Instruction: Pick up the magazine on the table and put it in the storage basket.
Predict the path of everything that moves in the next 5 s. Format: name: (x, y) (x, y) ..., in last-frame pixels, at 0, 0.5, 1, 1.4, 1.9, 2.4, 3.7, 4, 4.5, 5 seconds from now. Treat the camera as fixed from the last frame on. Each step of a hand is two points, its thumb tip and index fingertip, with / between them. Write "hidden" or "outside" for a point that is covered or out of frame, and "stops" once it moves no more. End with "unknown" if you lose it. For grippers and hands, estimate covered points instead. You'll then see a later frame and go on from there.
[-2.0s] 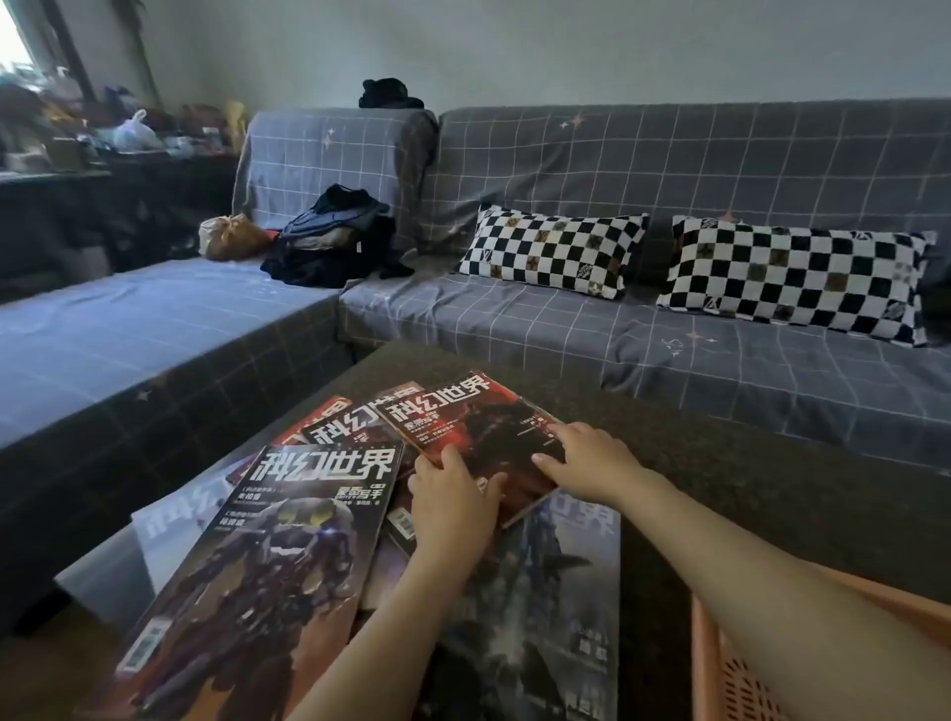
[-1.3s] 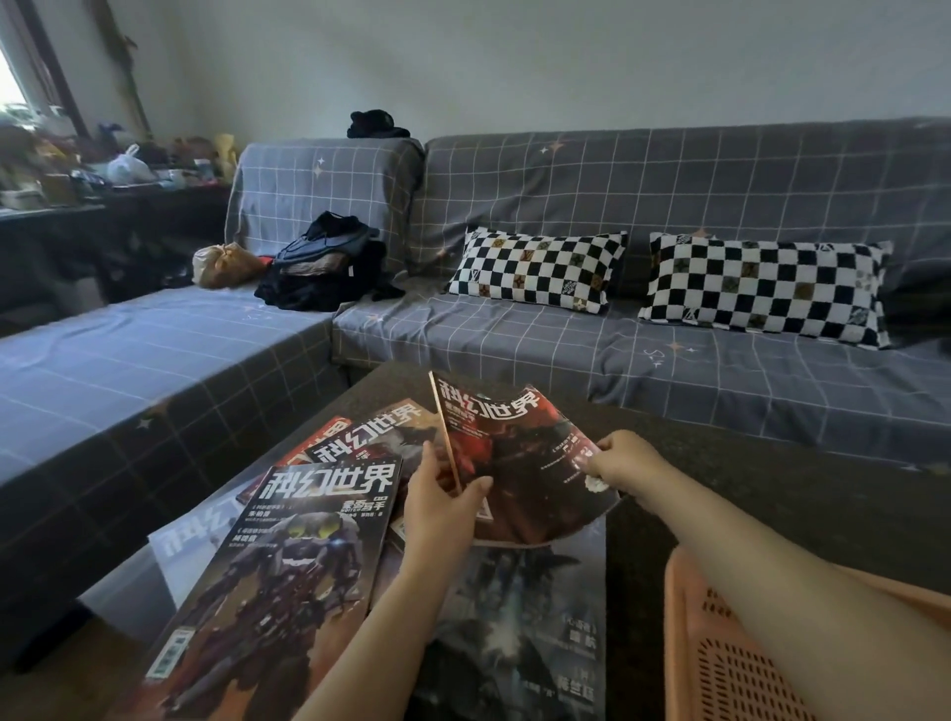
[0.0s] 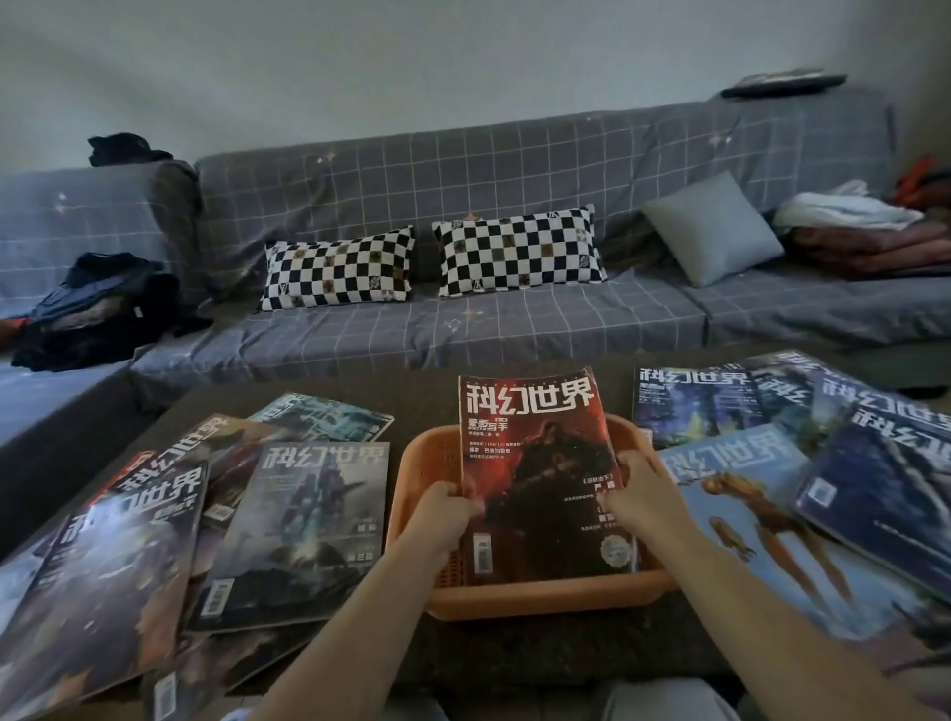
gray magazine with spacecraft cover: (303, 526) (303, 526) (303, 526) (303, 526) (301, 527) (291, 532) (529, 447) (537, 466) (535, 477) (536, 476)
left hand: (482, 497)/(471, 489) (469, 487)/(476, 495) (475, 458)/(467, 438) (351, 479)/(350, 457) (240, 545)/(234, 534) (224, 560)/(208, 555) (465, 478)/(456, 461) (486, 501)/(459, 470) (468, 500)/(475, 490) (471, 493)/(472, 498)
right hand: (589, 478)/(602, 471) (587, 483)/(606, 482) (577, 458)/(587, 444) (413, 477)/(413, 466) (323, 550)/(347, 518) (328, 565)/(353, 532) (583, 458)/(593, 430) (596, 475)/(606, 459) (599, 493)/(598, 506) (597, 488)/(599, 506)

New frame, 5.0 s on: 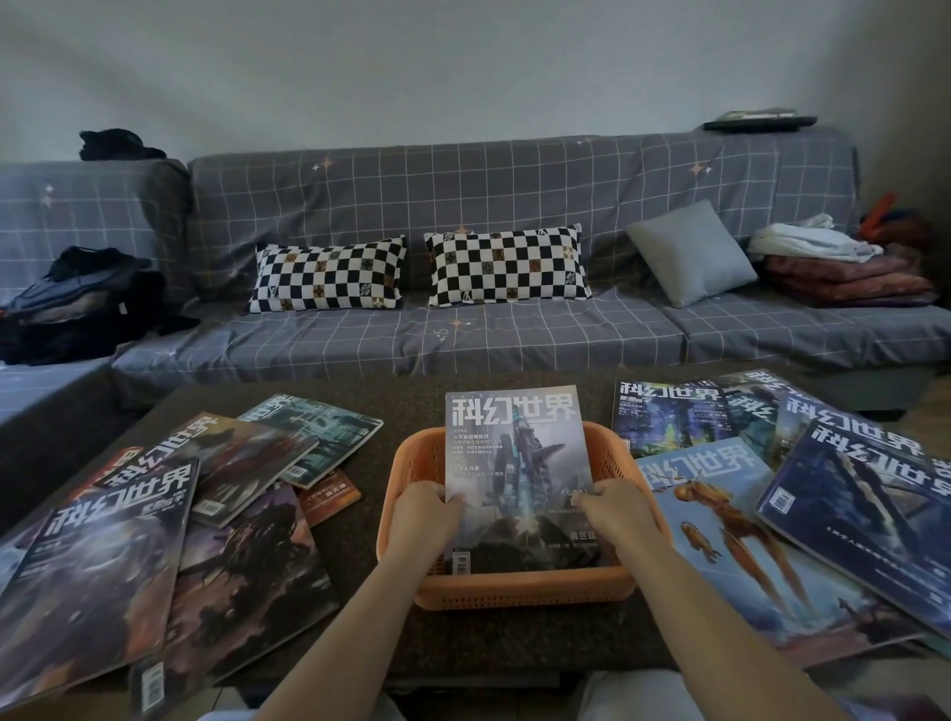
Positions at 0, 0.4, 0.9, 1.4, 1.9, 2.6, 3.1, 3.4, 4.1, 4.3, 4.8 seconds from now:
dark magazine with yellow-eyed robot: (95, 572) (95, 572) (95, 572) (109, 574) (120, 593) (275, 458) (507, 444) (528, 464) (518, 478) stops
left hand: (459, 491)/(460, 497) (414, 461)/(411, 444) (185, 536)/(198, 529) (87, 622)/(50, 613) (59, 653)/(39, 669) (158, 519)/(145, 516) (432, 468)/(425, 448) (473, 476)/(463, 460) (457, 492)/(465, 513) (461, 490)/(464, 518) (452, 471)/(462, 474)
right hand: (577, 489)/(579, 507) (481, 459)/(491, 444) (245, 538)/(243, 530) (164, 597)/(179, 583) (177, 590)/(196, 583) (339, 504)/(343, 477) (556, 466)/(565, 436) (578, 477)/(574, 454) (568, 497)/(567, 500) (565, 494)/(558, 488) (554, 469)/(570, 436)

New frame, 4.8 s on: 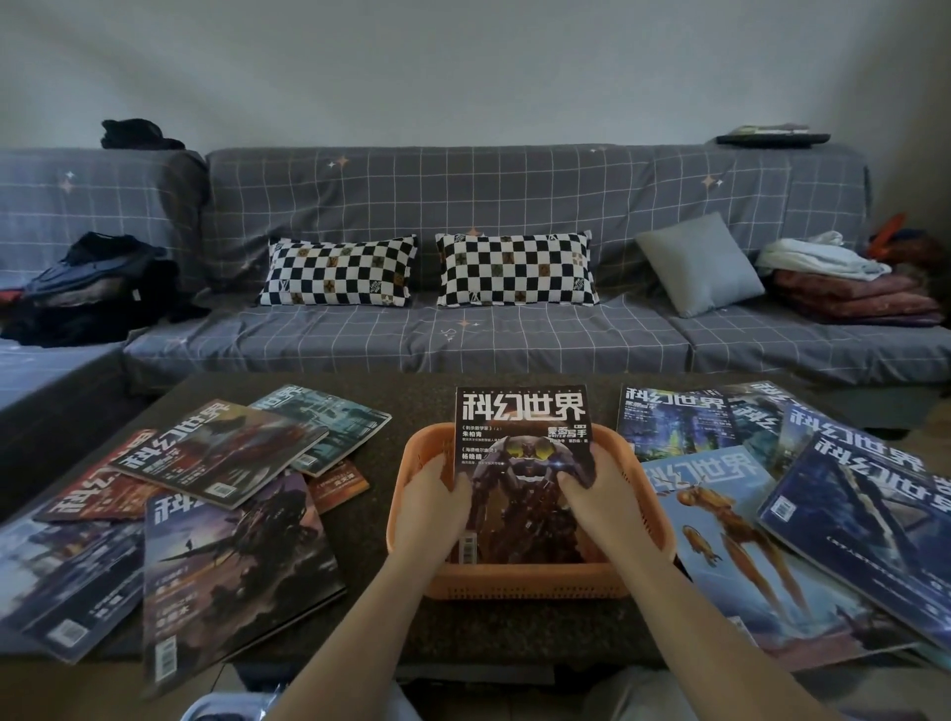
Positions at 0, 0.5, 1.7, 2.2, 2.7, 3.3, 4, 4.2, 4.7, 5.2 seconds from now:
dark magazine with yellow-eyed robot: (523, 476) (544, 470) (544, 470) (544, 470) (544, 470) hidden hidden hidden hidden hidden
orange-brown magazine with red armored figure: (221, 449) (221, 449) (244, 461) (246, 446) (442, 411) (536, 461) (527, 473) stops
left hand: (461, 465)/(471, 469) (316, 457)/(312, 438) (210, 487)/(205, 491) (194, 504)/(206, 492) (376, 450)/(388, 445) (478, 482)/(470, 463) (464, 491)/(474, 505) (465, 493)/(475, 509) (451, 474)/(442, 444) (266, 537)/(268, 514)
right hand: (560, 468)/(576, 437) (384, 445)/(388, 423) (304, 468)/(342, 451) (312, 472)/(334, 464) (496, 435)/(507, 408) (583, 478)/(591, 454) (578, 494)/(589, 486) (583, 491)/(585, 497) (550, 468)/(557, 446) (331, 516)/(324, 502)

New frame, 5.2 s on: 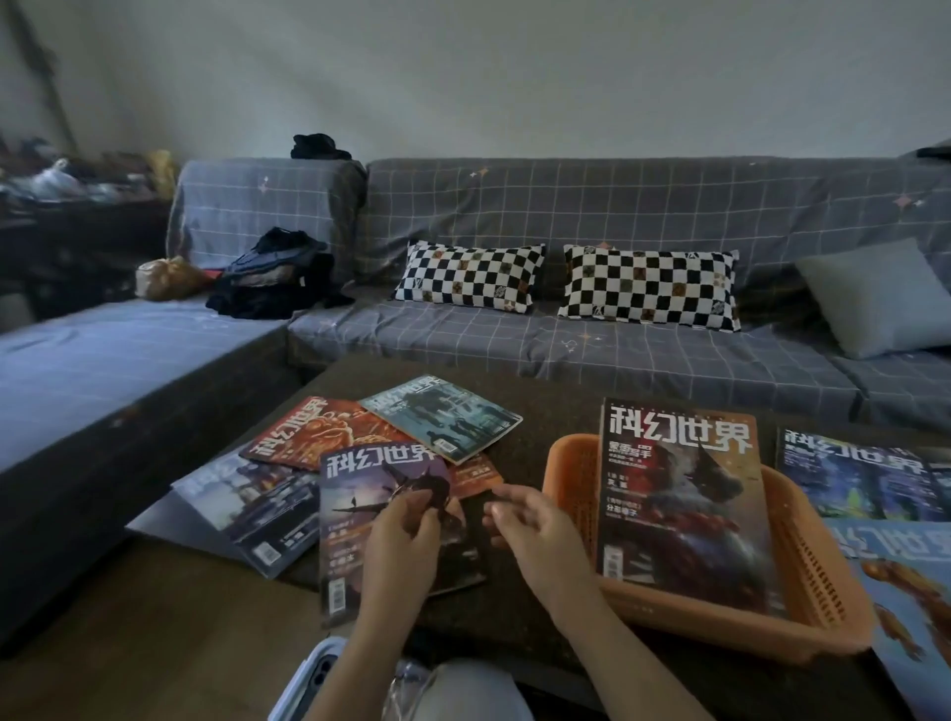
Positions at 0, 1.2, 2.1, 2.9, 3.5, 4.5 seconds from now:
purple magazine with spiked statue head: (386, 520) (382, 529) (552, 460) (684, 490) (668, 502) (681, 479)
left hand: (430, 510)/(430, 490) (321, 568)/(317, 556) (472, 505)/(469, 481) (636, 508)/(625, 483) (611, 508)/(622, 519) (529, 441)/(520, 423)
right hand: (493, 504)/(488, 489) (442, 558)/(460, 541) (617, 496)/(633, 459) (749, 523)/(761, 479) (746, 533)/(740, 536) (610, 437)/(613, 417)

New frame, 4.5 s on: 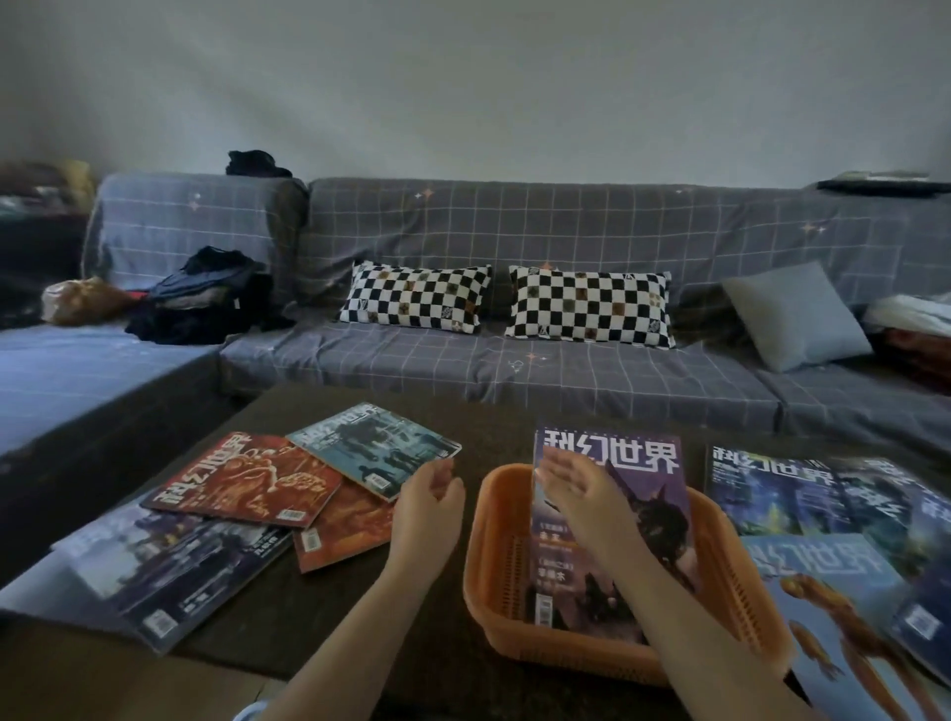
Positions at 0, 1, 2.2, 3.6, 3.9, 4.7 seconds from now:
teal magazine with silhouetted people: (374, 446) (367, 439) (526, 427) (614, 528) (612, 528) (619, 516)
left hand: (456, 476)/(448, 456) (377, 465)/(352, 470) (446, 480)/(445, 453) (542, 535)/(552, 529) (559, 543)/(557, 528) (503, 496)/(500, 470)
right hand: (535, 469)/(540, 446) (395, 462)/(401, 459) (587, 442)/(597, 430) (670, 550)/(679, 536) (664, 543)/(683, 537) (595, 487)/(597, 462)

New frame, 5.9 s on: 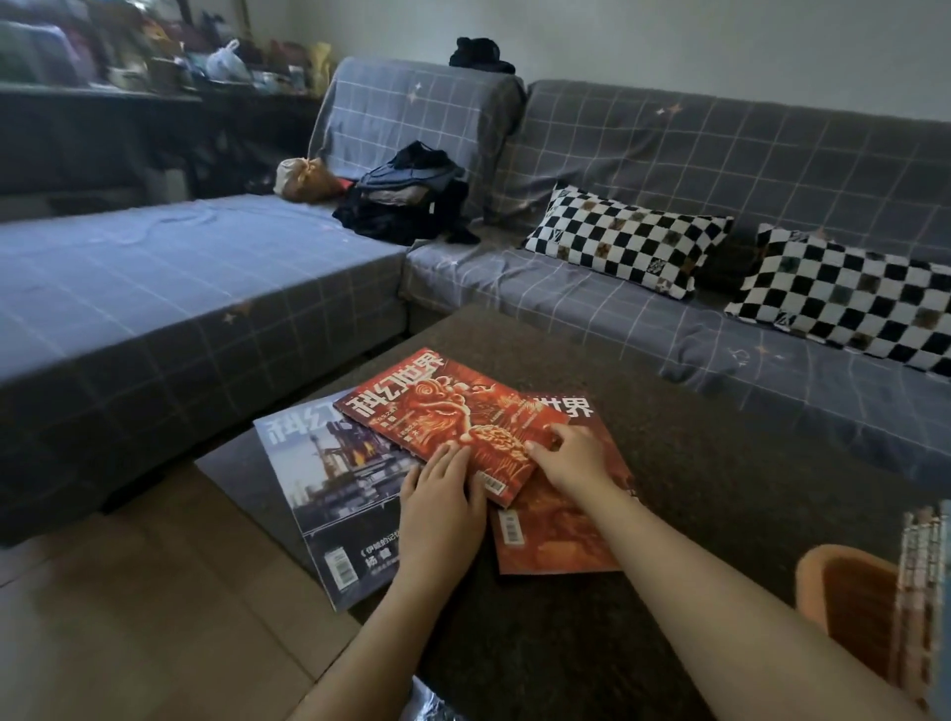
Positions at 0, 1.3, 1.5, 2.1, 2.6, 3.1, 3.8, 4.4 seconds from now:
red-orange magazine with ornate swirling artwork: (453, 419) (536, 535) (590, 543) outside outside outside outside outside
left hand: (481, 465)/(468, 432) (451, 552)/(413, 496) (498, 581)/(457, 506) outside/(869, 603) outside outside/(928, 670) outside/(946, 640) (648, 548)/(621, 510)
right hand: (526, 438)/(551, 421) (583, 591)/(617, 579) (666, 600)/(695, 568) outside outside outside outside (732, 565)/(734, 514)

